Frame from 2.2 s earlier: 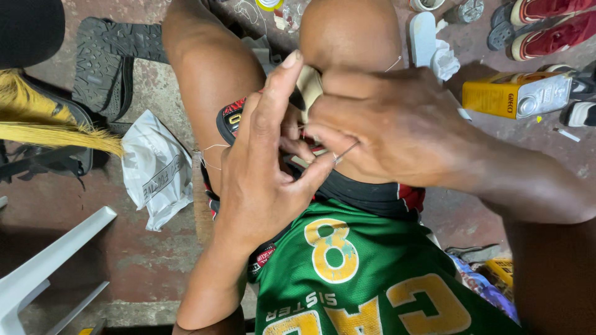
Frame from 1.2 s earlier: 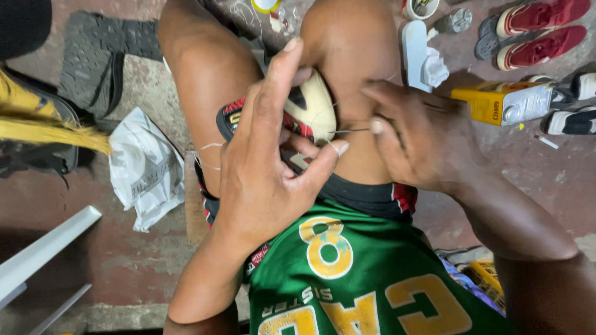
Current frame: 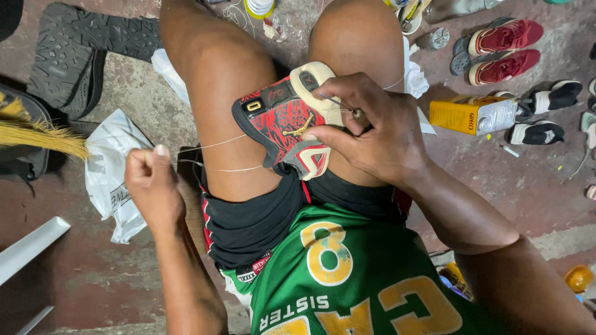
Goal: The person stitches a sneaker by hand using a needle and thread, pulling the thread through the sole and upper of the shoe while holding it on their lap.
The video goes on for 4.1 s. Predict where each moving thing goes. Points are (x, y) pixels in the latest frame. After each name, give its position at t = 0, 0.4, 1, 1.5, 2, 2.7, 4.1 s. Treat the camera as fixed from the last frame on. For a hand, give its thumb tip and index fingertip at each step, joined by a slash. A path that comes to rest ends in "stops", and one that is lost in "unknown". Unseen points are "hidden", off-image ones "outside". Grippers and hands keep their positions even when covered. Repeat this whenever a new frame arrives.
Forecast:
red, black and cream sneaker: (289, 121) (297, 123) (288, 120) (292, 115) (297, 122) (296, 122) (296, 134)
wooden-handled stitching awl: (354, 113) (359, 130) (344, 127) (358, 117) (399, 138) (419, 113) (385, 87)
white thread: (212, 145) (199, 118) (251, 166) (235, 125) (216, 95) (226, 94) (231, 119)
left hand: (154, 147)/(148, 169) (261, 135)/(240, 129) (241, 130)/(225, 161) (234, 139)/(210, 111) (266, 136)/(251, 146) (257, 145)/(252, 133) (235, 146)/(229, 155)
right hand: (309, 137)/(326, 89) (326, 162)/(330, 84) (309, 149)/(315, 92) (322, 145)/(328, 78) (378, 169)/(378, 83) (386, 120)/(394, 122) (366, 63)/(368, 83)

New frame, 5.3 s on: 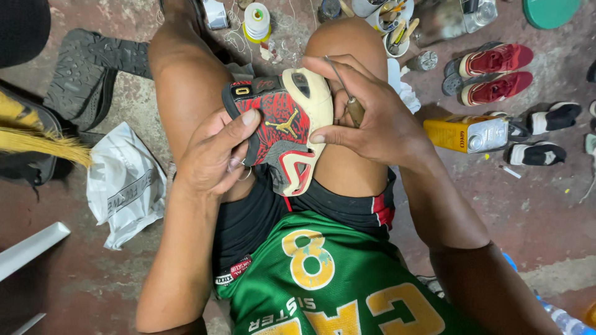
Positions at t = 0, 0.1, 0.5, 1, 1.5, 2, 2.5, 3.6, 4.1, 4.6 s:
red, black and cream sneaker: (282, 126) (282, 125) (274, 126) (277, 125) (280, 127) (281, 123) (272, 113) (263, 109) (265, 108) (274, 118)
wooden-handled stitching awl: (352, 102) (353, 103) (357, 119) (382, 131) (338, 143) (334, 139) (323, 123) hidden hidden hidden
white thread: (246, 173) (244, 172) (223, 152) (343, 129) (233, 149) (231, 150) hidden hidden hidden (202, 147)
left hand: (247, 115)/(259, 121) (247, 114)/(259, 122) (244, 89)/(242, 120) (257, 106)/(266, 124) (257, 109)/(274, 123) (259, 109)/(276, 121) (265, 116)/(284, 113) (275, 131)/(283, 126) (278, 124)/(284, 123) (135, 138)/(135, 142)
right hand: (314, 142)/(308, 62) (312, 145)/(309, 62) (315, 149)/(318, 67) (367, 126)/(369, 82) (342, 154)/(332, 125) (341, 146)/(329, 119) (347, 149)/(322, 118) (332, 148)/(309, 123) (310, 135)/(300, 114) (348, 128)/(352, 122)

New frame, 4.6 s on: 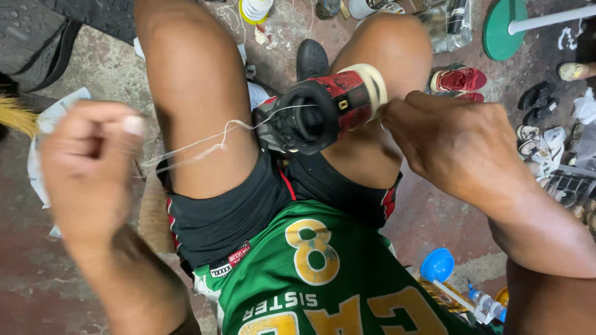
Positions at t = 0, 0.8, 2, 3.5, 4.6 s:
red, black and cream sneaker: (319, 110) (334, 105) (312, 110) (309, 109) (296, 108)
white thread: (219, 135) (201, 144) hidden hidden (364, 118)
left hand: (139, 118)/(137, 122) (318, 130)/(311, 121) (313, 121)/(323, 119) (314, 124)/(333, 115) (267, 116)/(281, 118)
right hand: (388, 128)/(395, 121) (388, 126)/(391, 117) (393, 126)/(384, 113) (357, 134)/(382, 122) (390, 125)/(414, 127)

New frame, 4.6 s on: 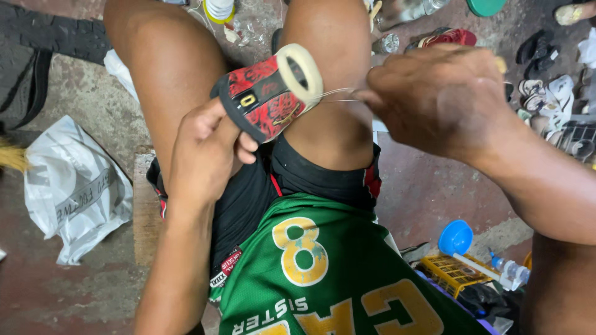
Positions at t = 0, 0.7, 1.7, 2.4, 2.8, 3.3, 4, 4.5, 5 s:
red, black and cream sneaker: (270, 95) (304, 72) (302, 82) (371, 84) (372, 81) (362, 85) (363, 87) (363, 85) (368, 86)
wooden-handled stitching awl: (358, 96) hidden (368, 78) (451, 68) (458, 64) (454, 69) (460, 66) stops
white thread: (335, 94) (335, 106) (233, 106) (309, 96) (372, 88) (337, 108) (332, 105) (343, 109) (345, 108)
left hand: (242, 108)/(257, 108) (290, 110)/(284, 93) (207, 104)/(203, 140) (329, 89)/(333, 69) (357, 84)/(365, 61) (325, 110)/(319, 96) (307, 118)/(305, 104) (335, 108)/(332, 98) (314, 114)/(312, 107)
right hand: (362, 97)/(387, 94) (353, 122)/(362, 113) (340, 112)/(318, 31) (395, 97)/(405, 32) (405, 98)/(415, 38) (405, 99)/(411, 33) (412, 93)/(423, 34) (416, 98)/(421, 31) (415, 102)/(423, 33)

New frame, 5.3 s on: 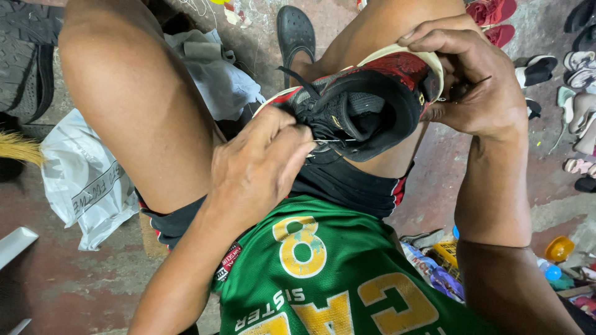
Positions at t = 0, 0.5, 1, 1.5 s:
red, black and cream sneaker: (356, 108) (343, 111) (341, 107) (354, 103)
white thread: (331, 141) (311, 136) (185, 119) (182, 105)
left hand: (310, 147)/(301, 138) (283, 148)/(234, 175) (30, 115)/(39, 150) (311, 143)/(317, 131)
right hand: (412, 121)/(422, 49) (396, 127)/(400, 59) (394, 128)/(394, 59) (401, 129)/(404, 60)

